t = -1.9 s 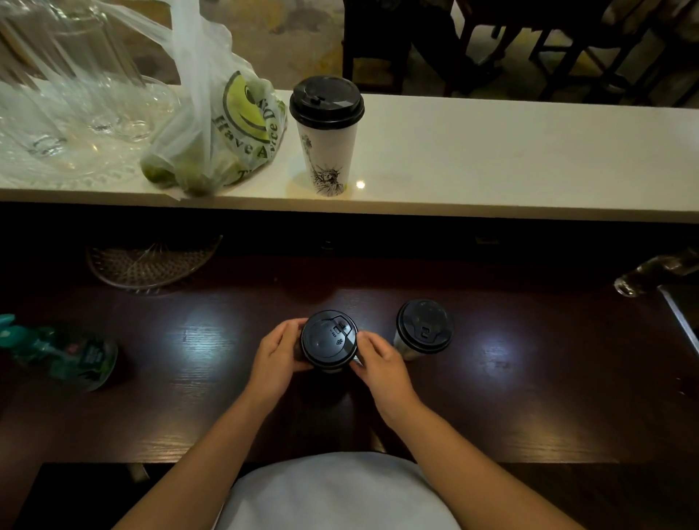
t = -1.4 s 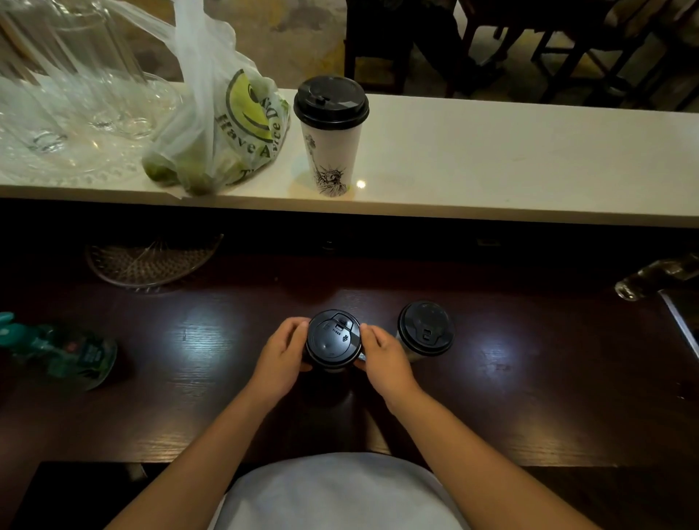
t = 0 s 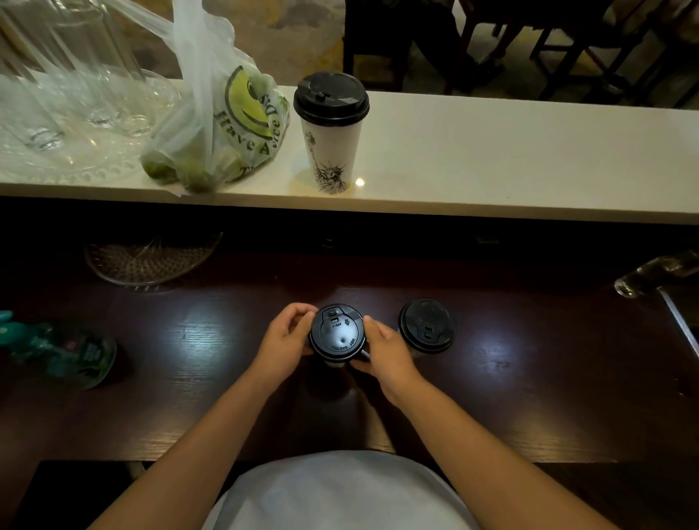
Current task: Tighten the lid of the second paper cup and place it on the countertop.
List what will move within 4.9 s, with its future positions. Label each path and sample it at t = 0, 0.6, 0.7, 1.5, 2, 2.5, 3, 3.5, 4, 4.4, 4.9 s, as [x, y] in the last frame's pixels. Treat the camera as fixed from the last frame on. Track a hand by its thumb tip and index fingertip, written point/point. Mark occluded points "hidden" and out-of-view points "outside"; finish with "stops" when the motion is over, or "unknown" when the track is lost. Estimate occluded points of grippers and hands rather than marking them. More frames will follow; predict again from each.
white paper cup with black lid: [336, 334] [334, 332] [333, 335] [324, 340] [328, 337] [325, 341] [313, 347] [329, 333] [336, 332] [302, 305] [335, 281]
left hand: [311, 314]/[319, 314] [303, 322]/[317, 309] [304, 317]/[314, 317] [295, 325]/[307, 318] [297, 323]/[310, 326] [301, 314]/[308, 323] [303, 304]/[320, 328] [286, 308]/[293, 323] [286, 365]/[258, 338] stops
right hand: [365, 318]/[347, 320] [359, 326]/[347, 322] [360, 329]/[347, 322] [348, 310]/[336, 322] [356, 329]/[338, 327] [352, 320]/[334, 333] [327, 371]/[325, 328] [326, 375]/[331, 316] [335, 374]/[341, 319] [317, 339]/[307, 282] [325, 295]/[305, 259]

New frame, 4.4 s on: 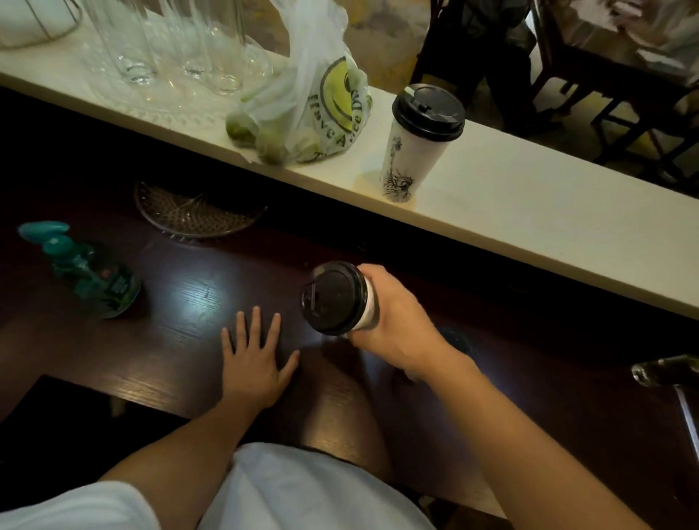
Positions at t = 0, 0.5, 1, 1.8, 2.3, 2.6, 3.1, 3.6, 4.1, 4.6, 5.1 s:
white paper cup with black lid: [341, 299] [379, 286] [400, 291] [375, 297] [389, 296] [390, 305] [415, 292] [441, 258] [502, 205] [503, 181] [500, 176]
left hand: [295, 353]/[274, 318] [295, 354]/[274, 320] [294, 354]/[273, 319] [294, 352]/[273, 316] [294, 350]/[273, 316] [325, 334]/[313, 306] [393, 320]/[409, 266] [416, 284]/[422, 228] [473, 235]/[485, 174] [468, 208]/[476, 161] [470, 208]/[478, 163]
right hand: [346, 336]/[350, 278] [365, 297]/[355, 257] [394, 319]/[372, 277] [378, 315]/[375, 268] [369, 332]/[387, 279] [371, 339]/[387, 294] [412, 329]/[413, 287] [452, 290]/[461, 251] [500, 237]/[517, 199] [503, 211]/[520, 178] [499, 209]/[516, 181]

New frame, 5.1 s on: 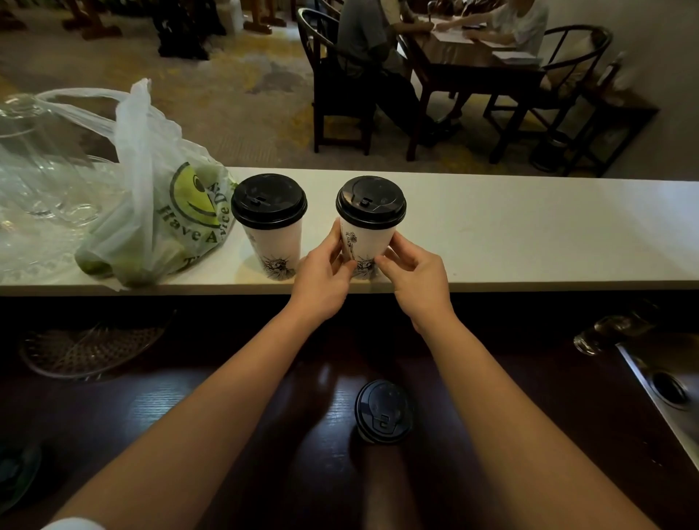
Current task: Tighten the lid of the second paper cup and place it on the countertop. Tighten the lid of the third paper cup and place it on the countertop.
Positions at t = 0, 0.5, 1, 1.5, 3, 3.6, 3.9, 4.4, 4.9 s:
white paper cup with black lid: [383, 413] [383, 413] [383, 413] [383, 413] [373, 420] [354, 463] [354, 457] [346, 467] [352, 451]
left hand: [353, 263]/[347, 220] [353, 267]/[343, 225] [370, 265]/[354, 227] [369, 268]/[349, 231] [378, 451]/[370, 394] [349, 504]/[359, 437] [349, 497]/[357, 433] [341, 506]/[357, 443] [352, 496]/[359, 435]
right hand: [377, 259]/[385, 227] [376, 257]/[385, 227] [375, 257]/[381, 227] [373, 266]/[374, 240] [361, 433]/[380, 384] [361, 415]/[375, 424] [358, 417]/[377, 424] [358, 434]/[363, 419] [379, 402]/[365, 402]

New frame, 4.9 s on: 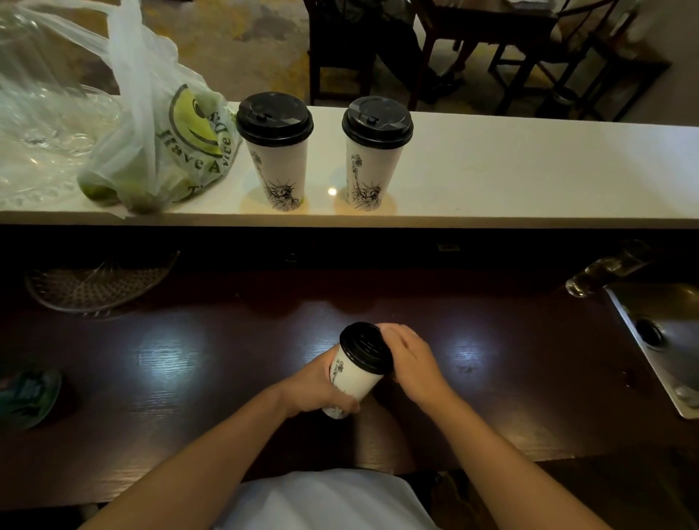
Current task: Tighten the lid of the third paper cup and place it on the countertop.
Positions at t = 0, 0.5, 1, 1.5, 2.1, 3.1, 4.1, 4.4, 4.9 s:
white paper cup with black lid: [357, 366] [351, 367] [356, 343] [352, 343] [345, 341] [344, 343] [342, 347] [342, 348] [344, 355]
left hand: [355, 409]/[361, 360] [347, 405]/[359, 362] [351, 380]/[349, 323] [330, 322]/[351, 319] [320, 318]/[340, 318] [317, 322]/[331, 317] [318, 327]/[330, 307] [317, 330]/[338, 318] [323, 328]/[326, 337]
right hand: [382, 327]/[368, 329] [350, 344]/[361, 324] [380, 326]/[363, 327] [380, 327]/[361, 326] [373, 325]/[356, 329] [378, 339]/[368, 338] [366, 326]/[360, 337] [373, 337]/[360, 339] [372, 343]/[362, 334]

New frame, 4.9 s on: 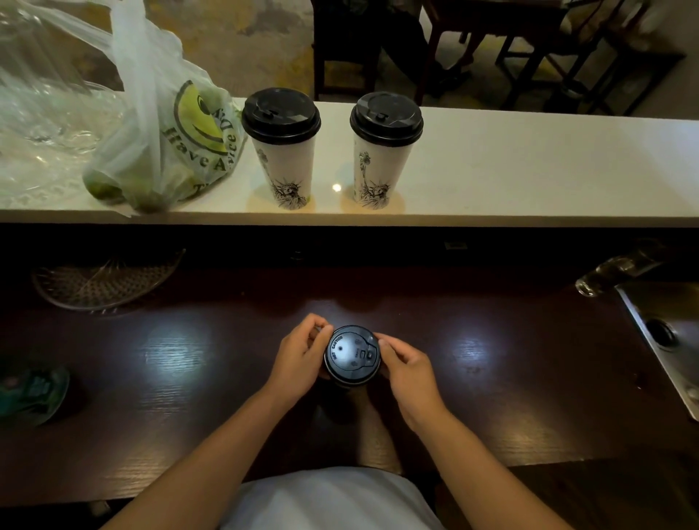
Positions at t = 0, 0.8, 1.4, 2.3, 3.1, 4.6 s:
white paper cup with black lid: [352, 356] [358, 354] [362, 353] [361, 349] [366, 353] [383, 351]
left hand: [329, 328]/[333, 337] [334, 334]/[353, 318] [337, 328]/[344, 332] [333, 332]/[354, 321] [343, 328]/[351, 326] [381, 356]/[380, 334]
right hand: [379, 343]/[369, 334] [382, 328]/[368, 333] [390, 340]/[377, 331] [392, 334]/[379, 335] [389, 331]/[377, 338] [389, 349]/[387, 325]

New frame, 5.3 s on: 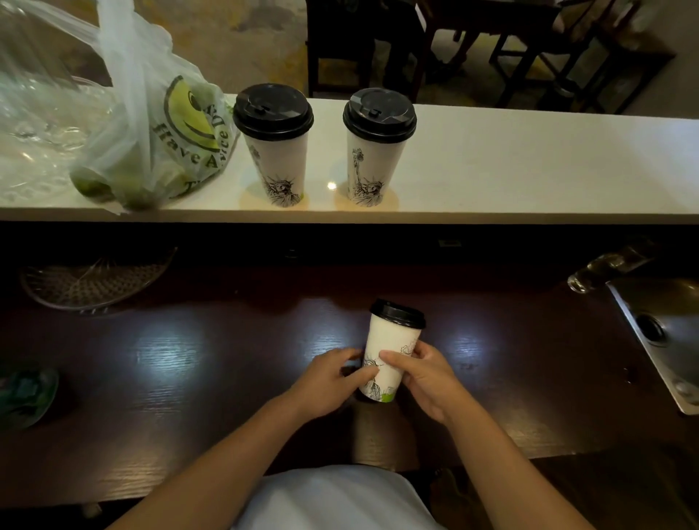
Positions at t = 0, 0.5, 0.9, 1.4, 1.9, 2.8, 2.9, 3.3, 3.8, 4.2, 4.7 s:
white paper cup with black lid: [390, 351] [404, 337] [397, 296] [404, 286] [429, 303] [395, 308] [391, 318] [385, 343] [406, 328] [456, 249] [513, 136]
left hand: [373, 368]/[371, 353] [313, 372]/[291, 342] [311, 374]/[290, 344] [312, 375]/[292, 343] [312, 375]/[293, 344] [310, 374]/[291, 344] [310, 374]/[291, 344] [313, 361]/[300, 337] [383, 355]/[396, 317] [429, 280]/[434, 229] [479, 170]/[495, 116]
right hand: [379, 358]/[381, 341] [396, 344]/[397, 327] [403, 330]/[405, 272] [402, 308]/[372, 266] [447, 332]/[400, 303] [393, 341]/[395, 285] [385, 351]/[393, 296] [380, 375]/[386, 318] [414, 358]/[411, 311] [468, 283]/[477, 243] [514, 172]/[531, 136]

